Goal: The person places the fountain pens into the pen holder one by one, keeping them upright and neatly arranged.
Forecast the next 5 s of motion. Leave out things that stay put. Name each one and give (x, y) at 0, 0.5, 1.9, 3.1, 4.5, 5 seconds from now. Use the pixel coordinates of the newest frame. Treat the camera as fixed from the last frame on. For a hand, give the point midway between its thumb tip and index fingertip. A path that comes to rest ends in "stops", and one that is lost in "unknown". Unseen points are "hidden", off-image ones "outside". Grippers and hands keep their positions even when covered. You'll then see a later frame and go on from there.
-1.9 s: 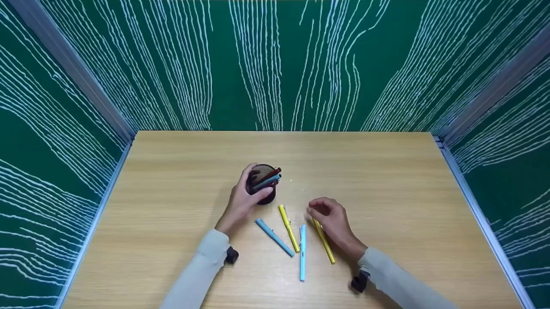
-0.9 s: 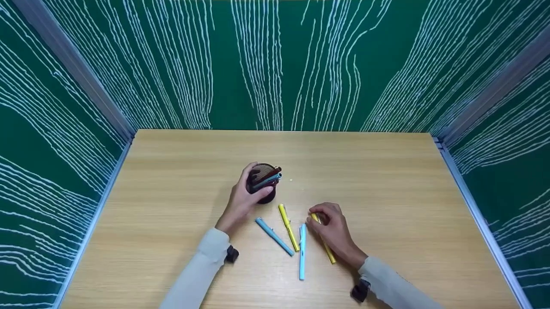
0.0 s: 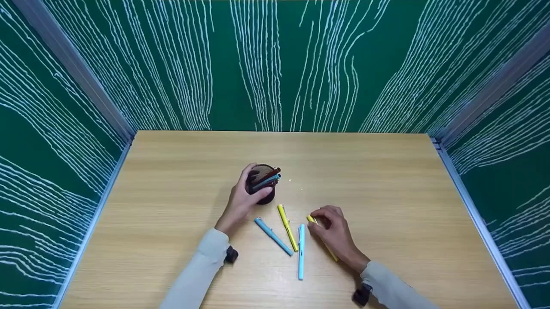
yellow fountain pen: (322, 239) (322, 238) (322, 238) (315, 224) (329, 230) (319, 220)
right hand: (319, 217) (320, 219) (320, 218) (321, 218) (331, 207) (330, 211)

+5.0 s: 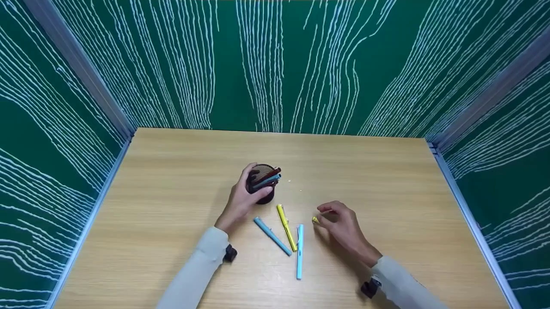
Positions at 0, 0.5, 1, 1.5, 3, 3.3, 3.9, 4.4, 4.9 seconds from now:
yellow fountain pen: (317, 221) (328, 223) (329, 218) (327, 202) (286, 169) (277, 170) (266, 179) stops
right hand: (329, 212) (333, 219) (335, 216) (333, 192) (303, 160) (294, 164) (290, 173) (296, 190) (301, 204)

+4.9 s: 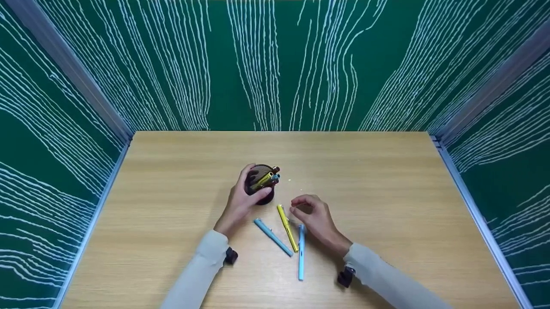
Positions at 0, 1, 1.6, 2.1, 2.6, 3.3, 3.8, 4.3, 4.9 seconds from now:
yellow fountain pen: (288, 228) (288, 228) (287, 228) (287, 228) (285, 216) (302, 212) (314, 199) (313, 184) (302, 161)
right hand: (302, 204) (296, 217) (293, 217) (291, 216) (294, 214) (309, 199) (325, 186) (332, 176) (324, 153)

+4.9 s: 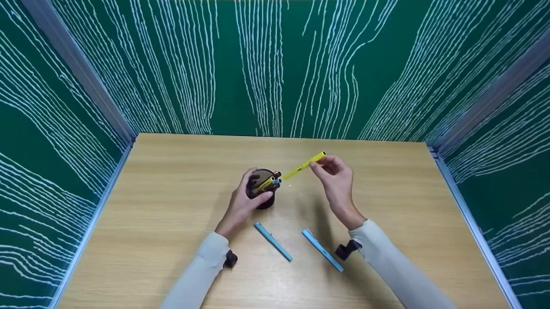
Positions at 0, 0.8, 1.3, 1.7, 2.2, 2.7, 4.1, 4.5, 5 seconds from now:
yellow fountain pen: (303, 167) (278, 173) (271, 176) (264, 182) stops
light blue fountain pen: (323, 251) (323, 251) (323, 251) (323, 251) (323, 251) (323, 251) (323, 251) (323, 251) (314, 238)
right hand: (325, 160) (299, 166) (290, 172) (292, 178) (300, 190) (307, 202) (314, 224) (313, 228) (312, 230)

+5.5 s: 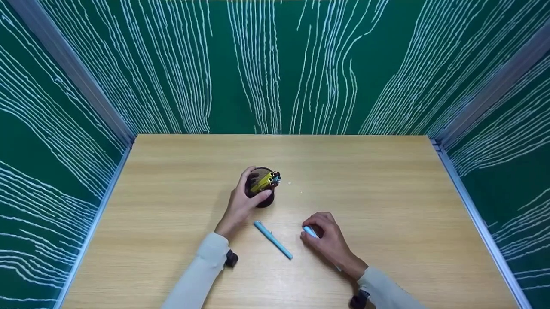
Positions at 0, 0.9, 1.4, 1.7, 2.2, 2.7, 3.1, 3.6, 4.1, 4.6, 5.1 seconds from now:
light blue fountain pen: (315, 235) (316, 235) (316, 235) (315, 235) (316, 236) (317, 228) (315, 212) (311, 202) (306, 184) (302, 161) (283, 162)
right hand: (312, 227) (316, 229) (317, 229) (316, 229) (317, 229) (317, 221) (321, 205) (325, 188) (325, 172) (327, 153) (306, 155)

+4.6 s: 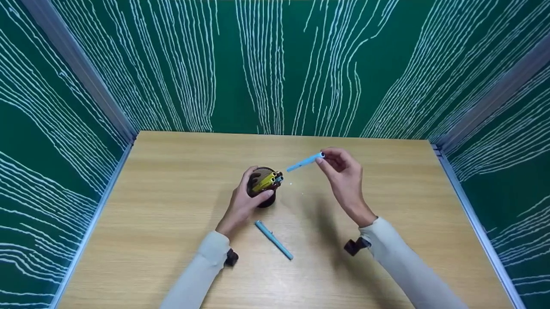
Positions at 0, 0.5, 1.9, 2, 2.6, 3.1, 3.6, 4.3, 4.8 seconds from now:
light blue fountain pen: (305, 162) (286, 162) (266, 177) stops
right hand: (330, 154) (310, 156) (299, 200) (299, 203) (293, 217) (288, 223) (285, 227) stops

